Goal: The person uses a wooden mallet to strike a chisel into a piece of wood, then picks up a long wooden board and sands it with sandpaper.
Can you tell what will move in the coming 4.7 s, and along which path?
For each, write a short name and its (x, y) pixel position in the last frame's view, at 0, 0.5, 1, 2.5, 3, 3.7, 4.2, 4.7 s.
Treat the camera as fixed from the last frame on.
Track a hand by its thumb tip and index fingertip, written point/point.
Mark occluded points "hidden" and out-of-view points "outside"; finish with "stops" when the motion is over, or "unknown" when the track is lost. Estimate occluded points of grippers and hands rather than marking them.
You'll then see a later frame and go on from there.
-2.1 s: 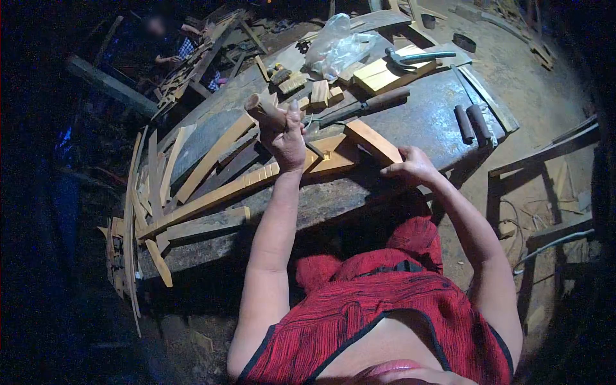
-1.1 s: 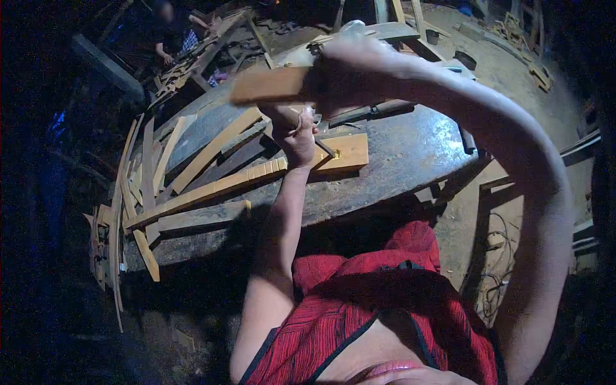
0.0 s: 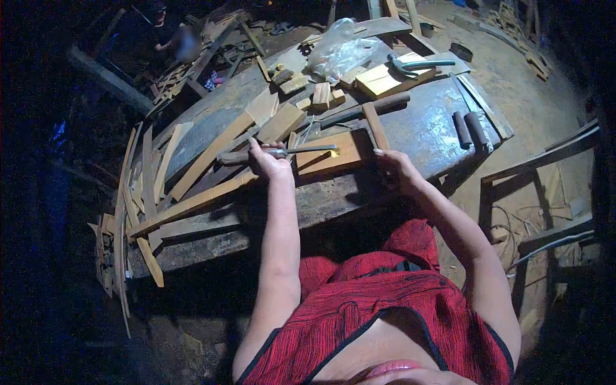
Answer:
chisel with wooden handle: (269, 154) (310, 157) (311, 175) (314, 161) (341, 126) (329, 128) stops
wooden block mallet: (376, 132) (376, 132) (376, 131) (375, 141) (385, 129) (380, 114) stops
wood block with chiseled hole: (329, 154) (329, 154) (329, 154) (329, 154) (329, 154) (329, 154) (331, 152) (341, 165)
left hand: (248, 137)/(260, 145) (314, 166)/(319, 148) (310, 185)/(313, 162) (329, 168)/(315, 151) (346, 126)/(341, 113) (329, 172)/(316, 148) (328, 171)/(312, 148) (317, 169)/(297, 146)
right hand: (378, 152)/(377, 162) (378, 150)/(391, 145) (384, 152)/(392, 144) (391, 166)/(399, 146) (397, 155)/(404, 140) (388, 135)/(396, 123) (358, 149)/(349, 132) (369, 184)/(373, 146)

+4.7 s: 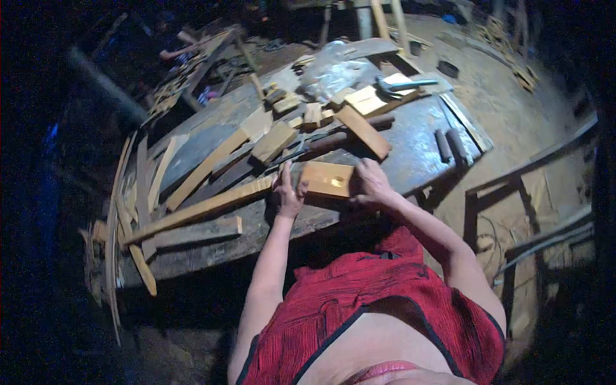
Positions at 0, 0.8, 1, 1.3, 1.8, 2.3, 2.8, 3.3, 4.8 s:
wood block with chiseled hole: (329, 180) (495, 198) (428, 154) (329, 172) stops
curled dark sandpaper sheet: (449, 146) (449, 146) (449, 146) (449, 146) (448, 140) (426, 134) (364, 188) (355, 174) (402, 167)
left hand: (308, 183)/(290, 162) (314, 182)/(298, 166) (312, 181)/(296, 165) (301, 178)/(289, 163) (316, 182)/(298, 164) (318, 184)/(299, 166) (341, 195)/(346, 174) (334, 177)/(331, 175) (146, 282)/(149, 286)
right hand: (356, 197)/(359, 163) (494, 218)/(486, 210) (432, 185)/(439, 167) (355, 189)/(353, 154) (437, 148)/(447, 136) (425, 151)/(429, 141) (380, 178)/(377, 167) (377, 178)/(360, 174) (393, 162)/(397, 145)

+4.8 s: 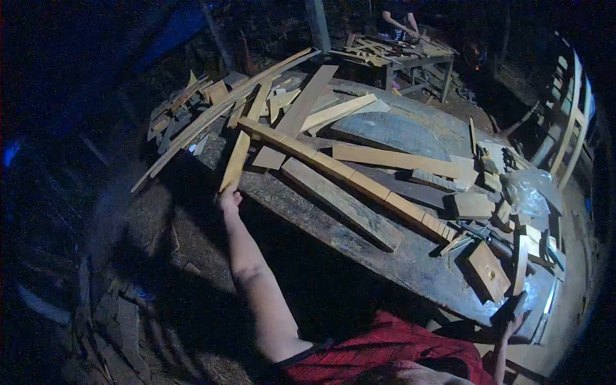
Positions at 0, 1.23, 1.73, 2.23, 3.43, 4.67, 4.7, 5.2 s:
curled dark sandpaper sheet: (509, 310) (510, 306) (515, 309) hidden (526, 288) (560, 308) (561, 311) (546, 276)
long pale yellow wooden board: (245, 137) (214, 133) (183, 101) (490, 145) (508, 261) (503, 254) stops
left hand: (230, 181)/(228, 186) (155, 148)/(155, 149) unknown
right hand: (514, 304)/(524, 295) (504, 314)/(515, 305) (501, 317)/(513, 305) (549, 343)/(543, 338) (484, 288)/(495, 260) (553, 295)/(549, 300) (556, 298)/(550, 305) (522, 273)/(530, 264)

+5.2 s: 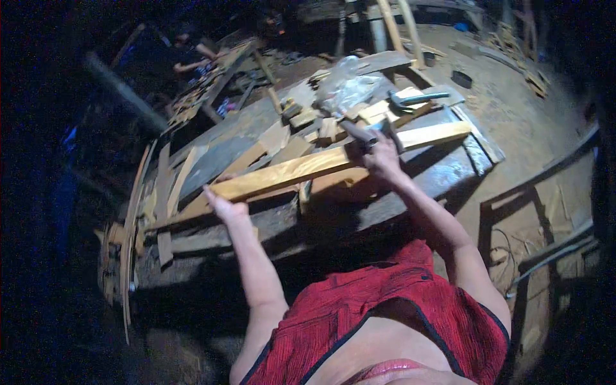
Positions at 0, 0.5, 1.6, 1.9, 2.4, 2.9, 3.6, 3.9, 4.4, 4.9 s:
curled dark sandpaper sheet: (372, 138) (257, 180) (448, 122) (470, 125) (267, 187) (400, 142) (384, 146) (468, 123) (356, 153) (445, 129)
long pale yellow wooden board: (339, 159) (341, 162) (349, 157) (346, 161) (340, 164) (338, 167) (346, 164) (356, 159) (357, 157) (351, 165)
right hand: (362, 156)/(366, 141) (269, 202)/(248, 188) (434, 130)/(435, 122) (457, 118)/(463, 127) (272, 214)/(251, 193) (392, 160)/(383, 133) (385, 169)/(376, 142) (456, 120)/(461, 128) (358, 175)/(347, 152) (430, 137)/(436, 129)

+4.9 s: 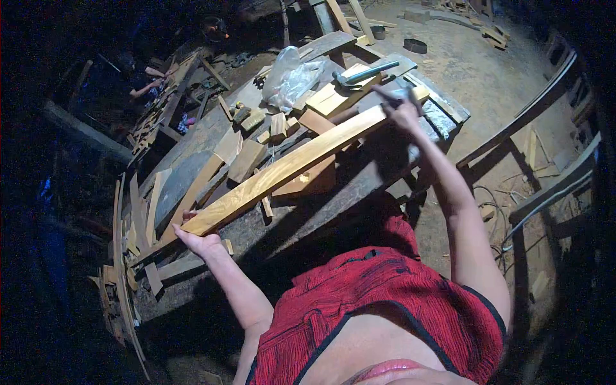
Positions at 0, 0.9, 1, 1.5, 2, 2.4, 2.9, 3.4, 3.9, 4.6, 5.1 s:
curled dark sandpaper sheet: (398, 99) (329, 133) (388, 103) (303, 161) (424, 88) (281, 162) (328, 135) (305, 161) (428, 87) (284, 183) (376, 113)
long pale yellow wooden board: (303, 159) (303, 162) (308, 158) (324, 147) (312, 155) (298, 161) (298, 168) (307, 157) (313, 158) (311, 159) (297, 169)
left hand: (171, 224)/(185, 212) (180, 229)/(189, 215) (179, 228)/(189, 215) (171, 228)/(183, 215) (171, 228)/(184, 215) (177, 230)/(187, 214) (179, 232)/(192, 217) (177, 230)/(190, 218) (175, 232)/(188, 220) (176, 233)/(190, 223) (175, 237)/(191, 227)
right hand: (382, 111)/(388, 102) (333, 157)/(319, 135) (373, 123)/(372, 105) (316, 181)/(296, 165) (408, 86)/(418, 94) (288, 190)/(270, 163) (333, 155)/(314, 135) (315, 180)/(297, 161) (412, 83)/(420, 92) (294, 212)/(268, 192) (363, 132)/(365, 121)

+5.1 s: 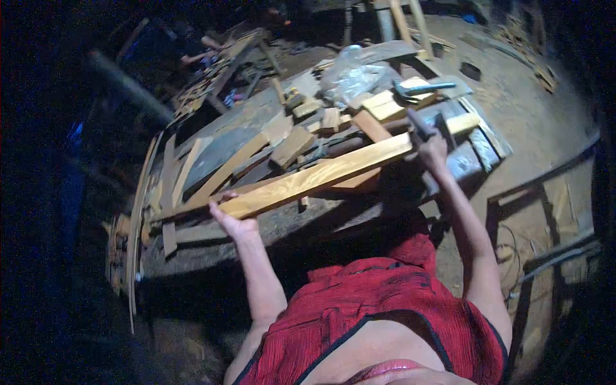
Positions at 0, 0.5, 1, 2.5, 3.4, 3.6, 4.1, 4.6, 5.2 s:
curled dark sandpaper sheet: (429, 129) (263, 195) (434, 127) (320, 168) (276, 182) (358, 144) (398, 137) (474, 103) (347, 159)
long pale yellow wooden board: (346, 166) (332, 176) (352, 167) (365, 147) (340, 155) (347, 158) (353, 152) (363, 150) (358, 150)
left hand: (208, 202)/(226, 197) (209, 210)/(226, 201) (211, 208)/(230, 201) (220, 192)/(224, 188) (220, 195)/(236, 187) (222, 195)/(229, 191) (225, 194)/(230, 192) (222, 195)/(229, 190) (220, 197)/(226, 193)
right hand: (413, 144)/(417, 134) (281, 212)/(253, 203) (422, 144)/(425, 142) (334, 189)/(311, 172) (285, 216)/(253, 195) (361, 168)/(345, 148) (399, 155)/(389, 132) (464, 101)/(468, 110) (344, 180)/(329, 156)

